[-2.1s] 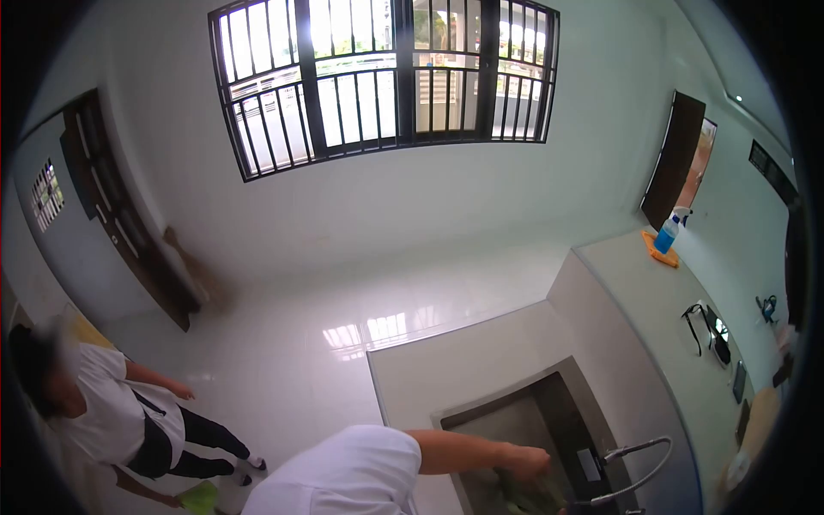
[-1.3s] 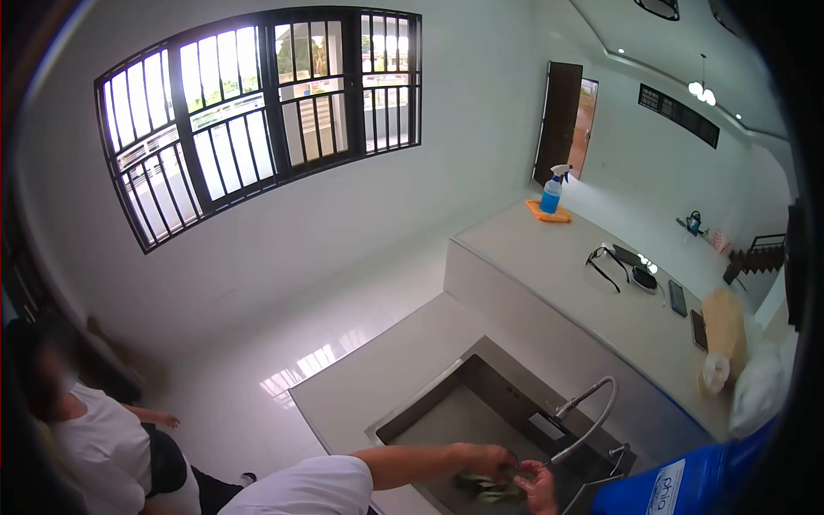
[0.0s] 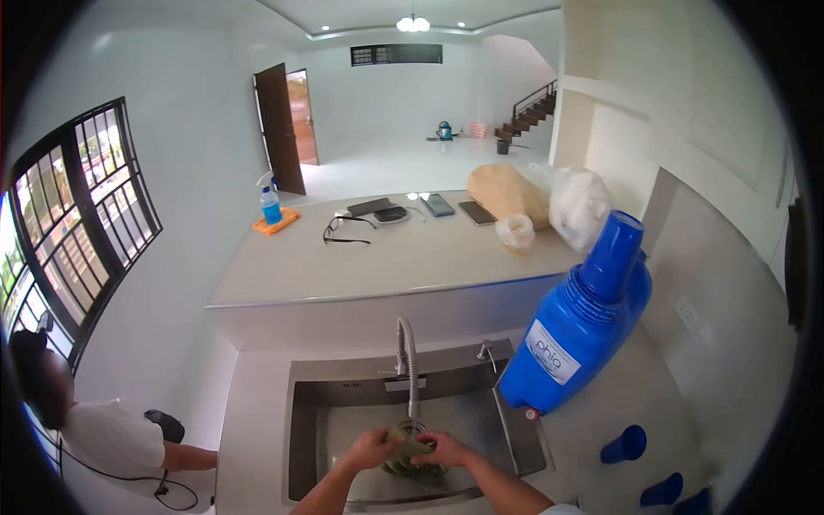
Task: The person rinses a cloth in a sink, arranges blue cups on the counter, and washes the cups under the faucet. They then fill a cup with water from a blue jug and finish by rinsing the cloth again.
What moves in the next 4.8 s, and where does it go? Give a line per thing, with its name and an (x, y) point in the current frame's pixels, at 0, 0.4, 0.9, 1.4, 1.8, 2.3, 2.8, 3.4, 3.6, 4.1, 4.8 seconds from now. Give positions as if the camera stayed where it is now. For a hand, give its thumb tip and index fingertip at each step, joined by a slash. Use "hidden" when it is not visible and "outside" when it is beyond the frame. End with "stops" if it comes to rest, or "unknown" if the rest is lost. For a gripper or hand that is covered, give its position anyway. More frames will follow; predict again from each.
left hand: (402, 439)/(394, 434) (384, 456)/(369, 442) (405, 422)/(399, 430) (387, 436)/(378, 433) (409, 435)/(408, 434) (418, 453)/(409, 445) (385, 456)/(373, 448) (408, 434)/(402, 430) (409, 446)/(399, 443) (391, 442)/(385, 440) (420, 453)/(410, 442)
right hand: (413, 459)/(414, 448) (425, 442)/(419, 446) (410, 436)/(400, 439) (425, 464)/(428, 454) (422, 427)/(409, 429) (406, 435)/(405, 439) (449, 426)/(438, 427) (413, 435)/(410, 437) (411, 450)/(411, 441) (449, 423)/(433, 427) (416, 444)/(413, 448)

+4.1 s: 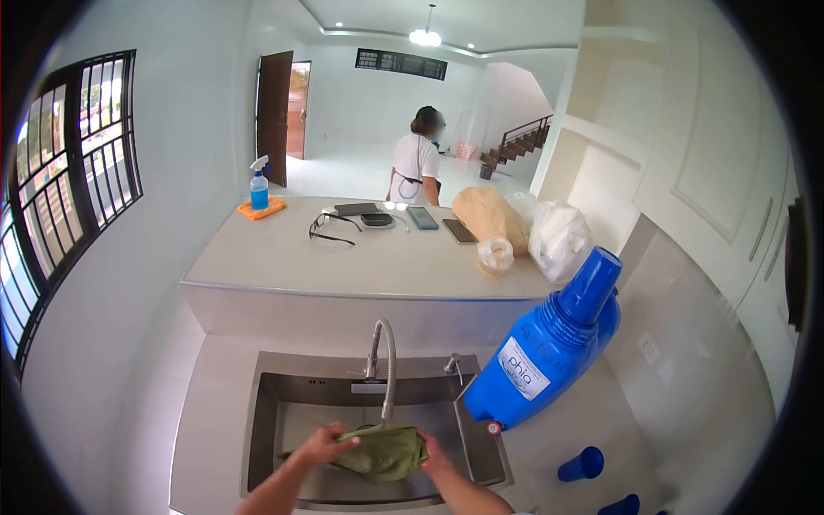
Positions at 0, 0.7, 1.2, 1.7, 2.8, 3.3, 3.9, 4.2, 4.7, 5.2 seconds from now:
olive green cloth: (382, 452) (386, 461) (382, 457) (387, 467) (376, 446) (384, 466) (383, 458) (390, 458) (377, 469) (367, 460)
left hand: (359, 442)/(352, 440) (386, 455)/(375, 444) (353, 465)/(342, 444) (389, 432)/(374, 433) (398, 438)/(394, 445) (387, 456)/(381, 446) (360, 458)/(349, 442) (408, 445)/(402, 441) (393, 457)/(387, 449) (368, 433)/(356, 417)
right hand: (414, 429)/(397, 432) (383, 446)/(379, 450) (412, 429)/(410, 438) (384, 441)/(374, 448) (391, 431)/(380, 433) (386, 437)/(378, 442) (411, 445)/(403, 445) (391, 443)/(382, 446) (384, 429)/(383, 442) (386, 473)/(389, 467)

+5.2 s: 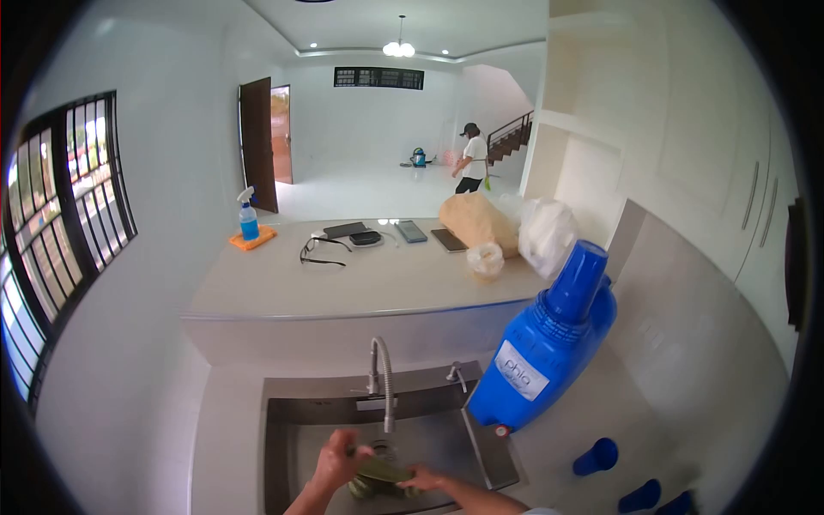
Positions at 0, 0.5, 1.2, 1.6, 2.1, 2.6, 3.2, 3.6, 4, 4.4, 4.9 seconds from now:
olive green cloth: (377, 474) (407, 465) (385, 452) (394, 448) (405, 444) (415, 439) (401, 472) (412, 468) stops
left hand: (372, 448)/(360, 433) (429, 457)/(419, 461) (382, 456)/(383, 450) unknown
right hand: (398, 485)/(402, 480) (399, 452)/(385, 453) (400, 490)/(401, 479) unknown

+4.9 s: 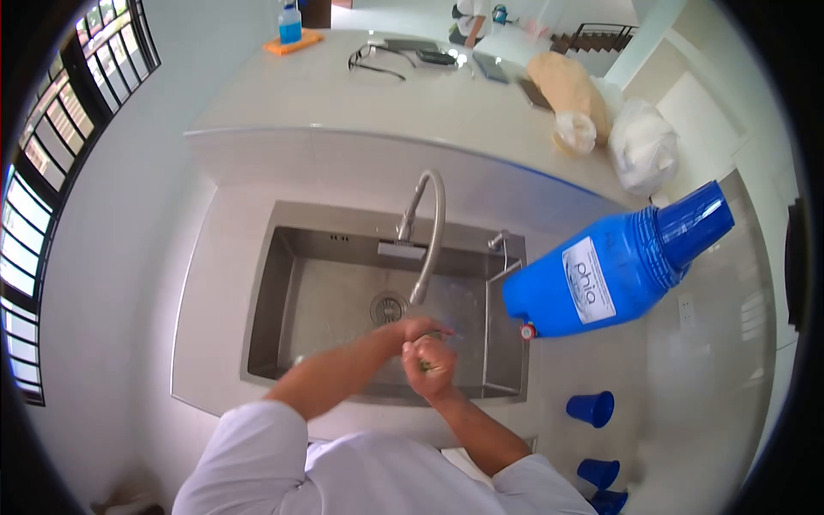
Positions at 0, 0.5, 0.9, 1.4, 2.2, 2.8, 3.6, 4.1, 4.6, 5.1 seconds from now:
olive green cloth: (426, 357) (447, 366) (464, 372) (436, 372) (424, 354) (417, 361) (406, 370) (428, 353) (433, 360) (388, 363)
left hand: (445, 333)/(448, 341) (408, 320)/(396, 323) (398, 238)/(389, 225) (402, 414)/(422, 382) (409, 345)/(402, 355) (424, 356)/(425, 351) (416, 382)/(412, 364) (400, 324)/(400, 324) (449, 357)/(445, 367) (429, 348)/(424, 346)
right hand: (406, 348)/(415, 361) (432, 354)/(439, 363) (469, 340)/(475, 363) (453, 325)/(455, 345) (460, 326)/(432, 323) (356, 376)/(375, 384) (408, 364)/(410, 372) (472, 318)/(455, 342) (380, 392)/(386, 393) (362, 376)/(360, 367)

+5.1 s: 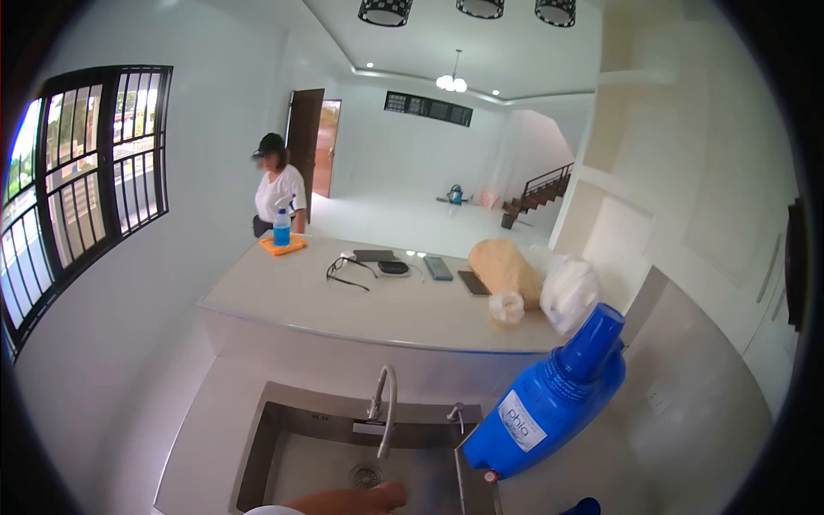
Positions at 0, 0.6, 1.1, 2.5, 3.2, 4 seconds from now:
olive green cloth: (364, 503) (318, 502) outside hidden (119, 477) (137, 432)
left hand: (403, 502)/(398, 501) (313, 507)/(322, 507) outside unknown
right hand: outside/(340, 508) outside/(366, 508) outside unknown

